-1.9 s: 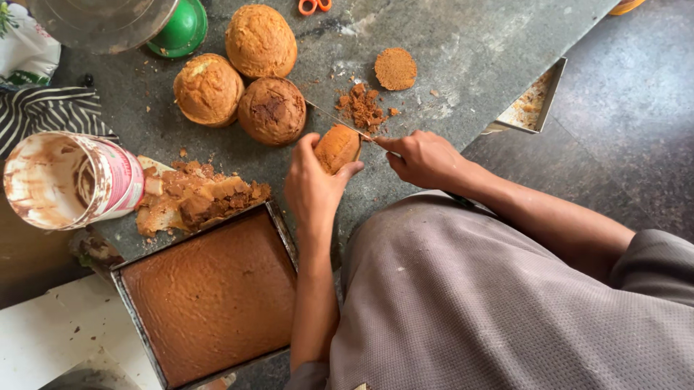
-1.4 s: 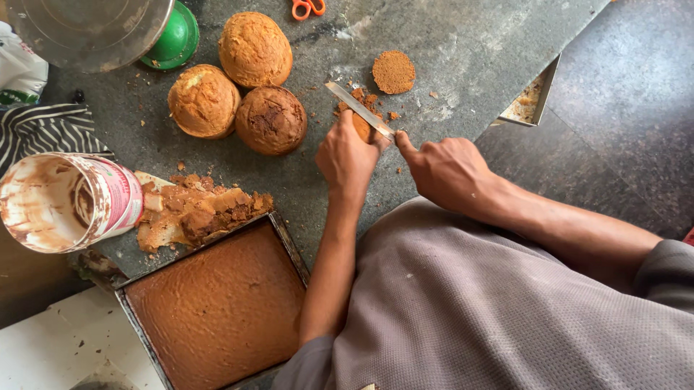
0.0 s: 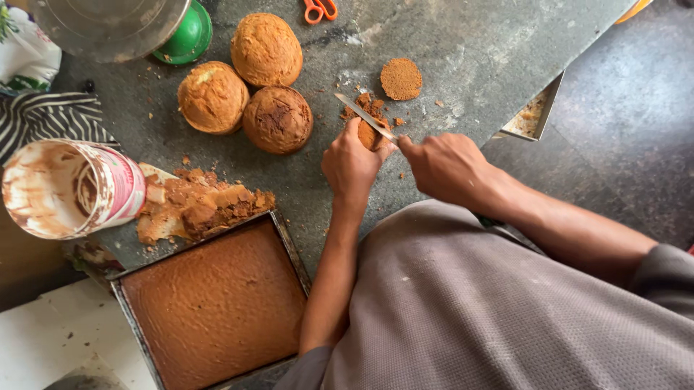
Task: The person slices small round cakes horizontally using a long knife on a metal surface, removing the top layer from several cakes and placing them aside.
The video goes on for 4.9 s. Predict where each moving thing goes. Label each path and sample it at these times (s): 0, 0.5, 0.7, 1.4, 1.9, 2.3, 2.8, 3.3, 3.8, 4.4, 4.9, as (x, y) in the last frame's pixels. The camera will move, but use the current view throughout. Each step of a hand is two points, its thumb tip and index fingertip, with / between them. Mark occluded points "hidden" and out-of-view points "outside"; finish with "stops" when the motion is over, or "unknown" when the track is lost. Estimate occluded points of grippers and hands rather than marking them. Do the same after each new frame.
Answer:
small round golden-brown cake: (370, 135) (365, 145) (362, 142) (366, 152) (358, 151) (366, 139) (360, 137) (364, 142) (366, 142) (356, 157) (361, 141)
left hand: (395, 146)/(360, 130) (396, 151)/(355, 130) (394, 152)/(352, 131) (394, 160)/(349, 137) (384, 157)/(343, 141) (392, 147)/(357, 129) (391, 142)/(352, 122) (394, 143)/(355, 123) (394, 145)/(355, 125) (386, 163)/(340, 146) (379, 144)/(341, 129)
right hand: (424, 162)/(408, 143) (418, 164)/(405, 150) (407, 157)/(397, 147) (416, 159)/(400, 144) (413, 168)/(398, 149) (424, 170)/(407, 147) (421, 163)/(404, 144) (421, 162)/(410, 149) (422, 159)/(406, 142) (421, 164)/(404, 145) (428, 176)/(407, 146)

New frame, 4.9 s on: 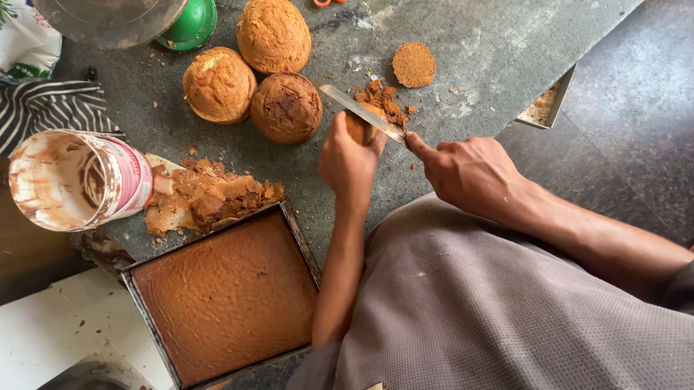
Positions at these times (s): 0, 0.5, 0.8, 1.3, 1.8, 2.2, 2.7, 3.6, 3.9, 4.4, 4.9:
long knife with green handle: (387, 128) (393, 115) (415, 118) (471, 89) (375, 162) (431, 111) (427, 124) (402, 133) (402, 132) (402, 137) (398, 142)
small round golden-brown cake: (363, 126) (354, 131) (331, 161) (345, 188) (326, 205) (336, 183) (357, 136) (358, 144) (357, 143) (356, 144) (357, 150)
thin round cake slice: (414, 65) (414, 65) (414, 65) (414, 65) (314, 160) (290, 222) stops
left hand: (382, 130)/(343, 113) (372, 124)/(330, 113) (346, 172)/(307, 156) (292, 200)/(318, 172) (269, 220)/(291, 191) (294, 181)/(312, 167) (382, 176)/(323, 140) (354, 158)/(324, 132) (344, 154)/(323, 133) stops
right hand: (432, 164)/(411, 133) (428, 143)/(411, 120) (438, 148)/(429, 123) (483, 125)/(481, 108) (417, 181)/(406, 170) (455, 144)/(452, 132) (436, 157)/(426, 123) (422, 146)/(435, 169) (422, 145)/(437, 168) (421, 154)/(434, 177) (417, 159)/(433, 183)

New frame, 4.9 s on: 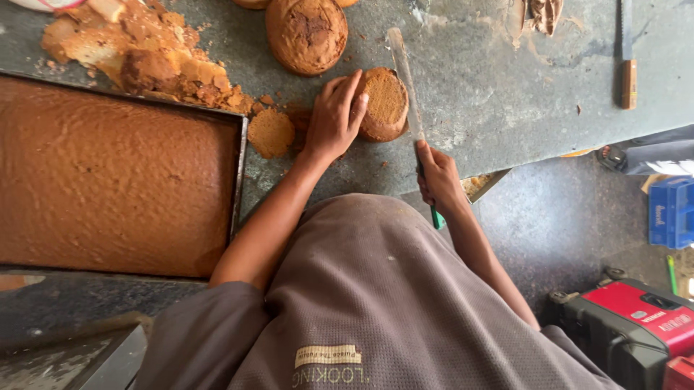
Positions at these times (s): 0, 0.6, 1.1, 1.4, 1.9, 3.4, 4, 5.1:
long knife with green handle: (415, 121) (421, 145) (418, 135) (412, 122) (410, 130) (408, 142) (398, 130) (387, 144)
left hand: (364, 97)/(356, 72) (367, 96)/(357, 71) (365, 97)/(355, 72) (365, 98)/(354, 72) (366, 96)/(354, 71) (375, 143)/(352, 77) (377, 146)/(354, 81) (375, 146)/(326, 70)
right hand: (423, 146)/(421, 174) (427, 163)/(424, 189) (425, 152)/(424, 181) (420, 141)/(419, 170) (420, 151)/(419, 180) (416, 157)/(418, 188) (410, 153)/(413, 185) (398, 162)/(403, 191)

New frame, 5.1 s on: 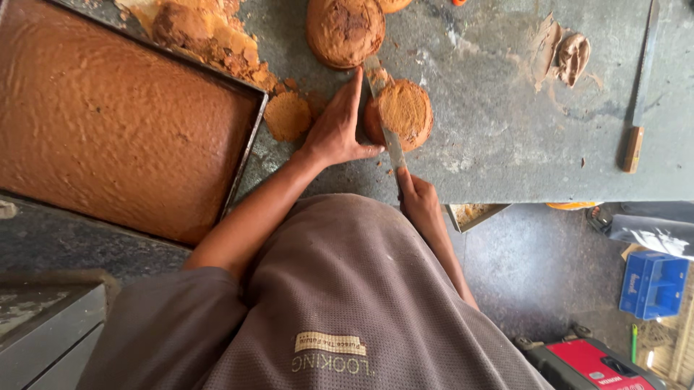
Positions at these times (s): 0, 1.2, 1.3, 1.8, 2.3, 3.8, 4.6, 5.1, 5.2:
long knife with green handle: (395, 152) (439, 144) (447, 149) (458, 152) (442, 144) (418, 144) (414, 150) (405, 153) (404, 156)
small round golden-brown cake: (399, 116) (376, 107) (368, 107) (378, 116) (374, 111) (387, 96) (393, 98) (387, 95) (384, 95)
left hand: (383, 151)/(356, 69) (410, 115)/(395, 37) (404, 113)/(386, 31) (410, 114)/(386, 66) (381, 111)/(366, 83) (389, 110)/(372, 88) (387, 117)/(370, 95) (381, 117)/(362, 94) (379, 117)/(360, 93)
right hand: (402, 171)/(400, 200) (440, 165)/(424, 187) (448, 167)/(431, 189) (461, 167)/(443, 191) (446, 166)/(432, 189) (422, 161)/(416, 190) (418, 165)/(415, 197) (411, 171)/(408, 201) (411, 177)/(409, 207)

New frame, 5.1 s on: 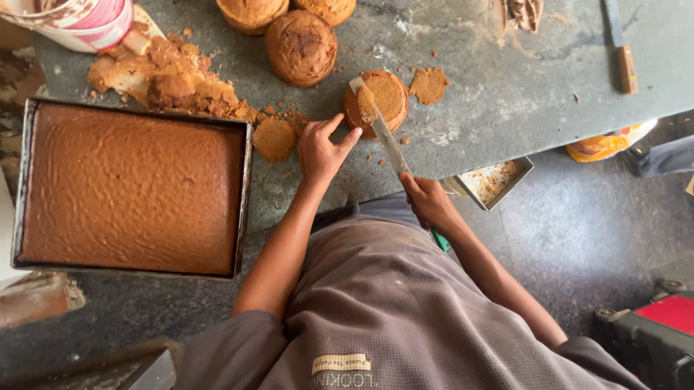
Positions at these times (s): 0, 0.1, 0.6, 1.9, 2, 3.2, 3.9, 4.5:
long knife with green handle: (395, 157) (395, 160) (399, 163) (443, 88) (443, 88) (434, 88) (434, 95) (401, 121)
small round golden-brown cake: (376, 104) (375, 105) (376, 106) (413, 45) outside outside stops
small round dark brown cake: (300, 48) (300, 48) (300, 48) (300, 48) (300, 48) (295, 21) (285, 26) (264, 64)
thin ragged cake slice: (429, 85) (429, 85) (429, 85) (429, 85) (429, 85) (429, 85) (429, 85) (385, 89)
left hand: (361, 132)/(339, 116) (359, 132)/(338, 115) (356, 135)/(337, 117) (447, 33)/outside outside (332, 56)/outside (327, 51)/outside (200, 71)/(266, 47)
right hand: (404, 173)/(411, 202) (406, 178)/(414, 208) (416, 179)/(423, 204) (453, 112)/(461, 127) (453, 110)/(462, 126) (441, 111)/(449, 127) (430, 134)/(446, 113) (401, 149)/(401, 132)

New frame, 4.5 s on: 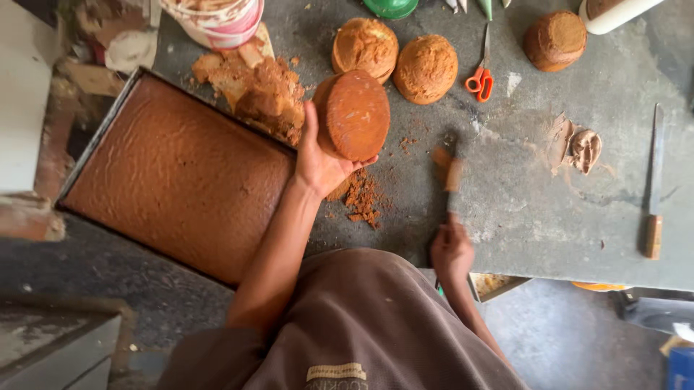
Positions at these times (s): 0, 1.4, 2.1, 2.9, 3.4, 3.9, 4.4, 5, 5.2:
long knife with green handle: (451, 200) (479, 197) (476, 199) (514, 188) (536, 193) (530, 194) (534, 191) (521, 190) (521, 191)
small round dark brown cake: (352, 115) (442, 151) (443, 151) (468, 165) (471, 162) (501, 170) (490, 167) stops
thin ragged cake slice: (447, 168) (365, 168) stops
left hand: (300, 104)/(358, 101) (440, 128)/(428, 110) (441, 127)/(429, 112) (488, 187)/(458, 125) (483, 193)/(477, 125) (501, 204)/(512, 140) (499, 198)/(498, 132) stops
right hand: (443, 226)/(448, 211) (479, 224)/(483, 215) (478, 235)/(485, 212) (509, 219)/(518, 199) (525, 228)/(537, 209) (514, 223)/(520, 212) (518, 214)/(520, 206) (509, 211)/(510, 204) (509, 210)/(512, 203)

